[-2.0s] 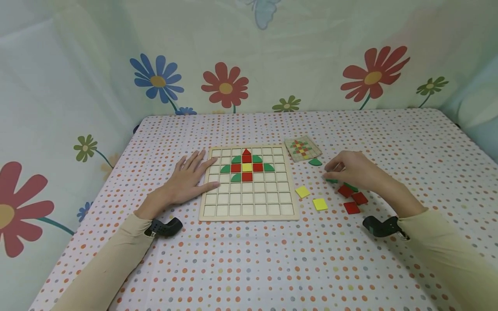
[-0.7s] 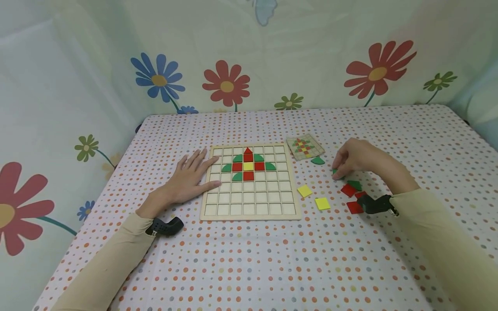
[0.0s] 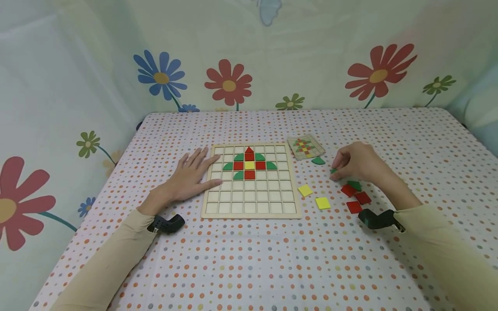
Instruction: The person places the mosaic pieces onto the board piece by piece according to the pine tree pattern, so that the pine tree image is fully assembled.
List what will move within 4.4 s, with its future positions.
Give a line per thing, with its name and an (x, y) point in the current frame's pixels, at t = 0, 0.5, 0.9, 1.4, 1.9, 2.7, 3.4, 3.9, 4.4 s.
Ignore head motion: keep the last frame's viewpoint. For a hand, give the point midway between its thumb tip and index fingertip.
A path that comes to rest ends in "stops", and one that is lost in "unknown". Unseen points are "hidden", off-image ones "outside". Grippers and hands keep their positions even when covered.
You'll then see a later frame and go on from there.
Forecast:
green quarter-circle tile: (334, 171) (275, 172) (260, 175) stops
right hand: (341, 174) (286, 172) (269, 172) (268, 174) (267, 173) (305, 178) (366, 184) stops

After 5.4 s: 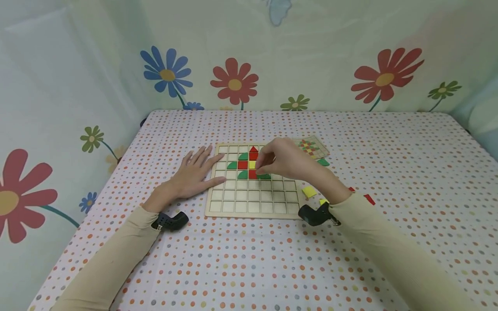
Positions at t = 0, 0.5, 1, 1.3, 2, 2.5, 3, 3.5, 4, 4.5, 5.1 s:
green quarter-circle tile: (259, 174) (229, 182) stops
red square tile: (352, 189) (352, 189) (352, 189) (352, 189) (352, 189) (352, 189) (352, 189) (352, 189) (350, 191) (348, 190) (317, 181)
right hand: (270, 175) (240, 180) (239, 182) (239, 183) (243, 191) (241, 199) (262, 199) (350, 194) (358, 193) (357, 193) (325, 186)

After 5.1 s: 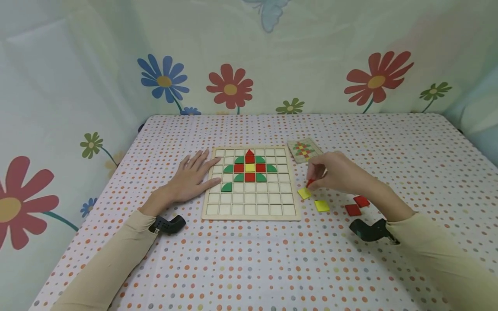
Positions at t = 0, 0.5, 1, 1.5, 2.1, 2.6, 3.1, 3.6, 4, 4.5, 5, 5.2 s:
red square tile: (310, 182) (242, 183) (237, 186) stops
yellow square tile: (304, 194) (304, 194) (304, 194) (304, 194) (304, 194) (304, 194) (303, 195) (305, 193) (303, 194) (264, 186) (248, 187) (248, 187)
right hand: (319, 187) (252, 182) (245, 185) (244, 185) (246, 189) (290, 196) (312, 198) (314, 197) (312, 198) (273, 185) (257, 185) (256, 184)

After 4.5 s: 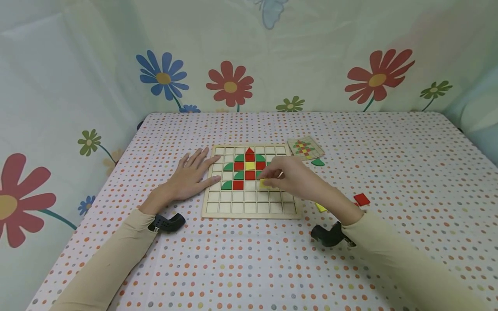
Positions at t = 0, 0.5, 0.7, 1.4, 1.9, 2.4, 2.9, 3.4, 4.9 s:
yellow square tile: (265, 185) (249, 185) stops
red square tile: (353, 208) (353, 208) (353, 208) (353, 208) (353, 208) (353, 208) (351, 207) (352, 206) (261, 185)
right hand: (274, 184) (257, 183) (257, 183) (257, 183) (279, 194) (352, 212) (358, 210) (356, 211) (270, 183)

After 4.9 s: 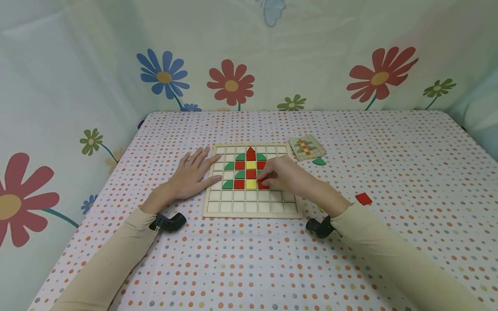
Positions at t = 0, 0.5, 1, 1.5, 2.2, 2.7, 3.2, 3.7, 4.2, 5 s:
green quarter-circle tile: (319, 162) (319, 162) (319, 161) (318, 161) (317, 163) (287, 172) (276, 182) stops
right hand: (271, 182) (273, 183) (302, 169) (328, 165) (325, 168) (297, 175) (285, 184) (282, 182) (282, 182) (338, 191)

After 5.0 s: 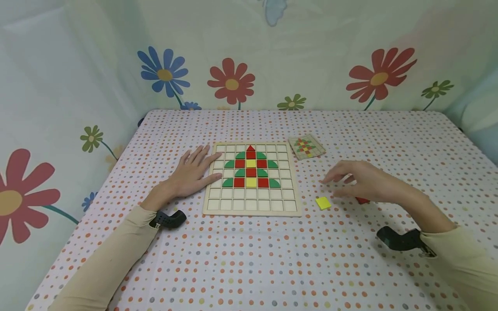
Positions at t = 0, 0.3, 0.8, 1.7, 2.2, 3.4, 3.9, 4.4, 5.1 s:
red square tile: (363, 200) (361, 196) (358, 197) (301, 182) (251, 191) stops
yellow square tile: (323, 203) (323, 203) (323, 203) (323, 203) (323, 203) (323, 203) (323, 203) (324, 201) (281, 201)
right hand: (337, 190) (365, 198) (370, 199) (310, 186) (261, 190) (260, 196) (318, 205) (332, 205) (291, 202)

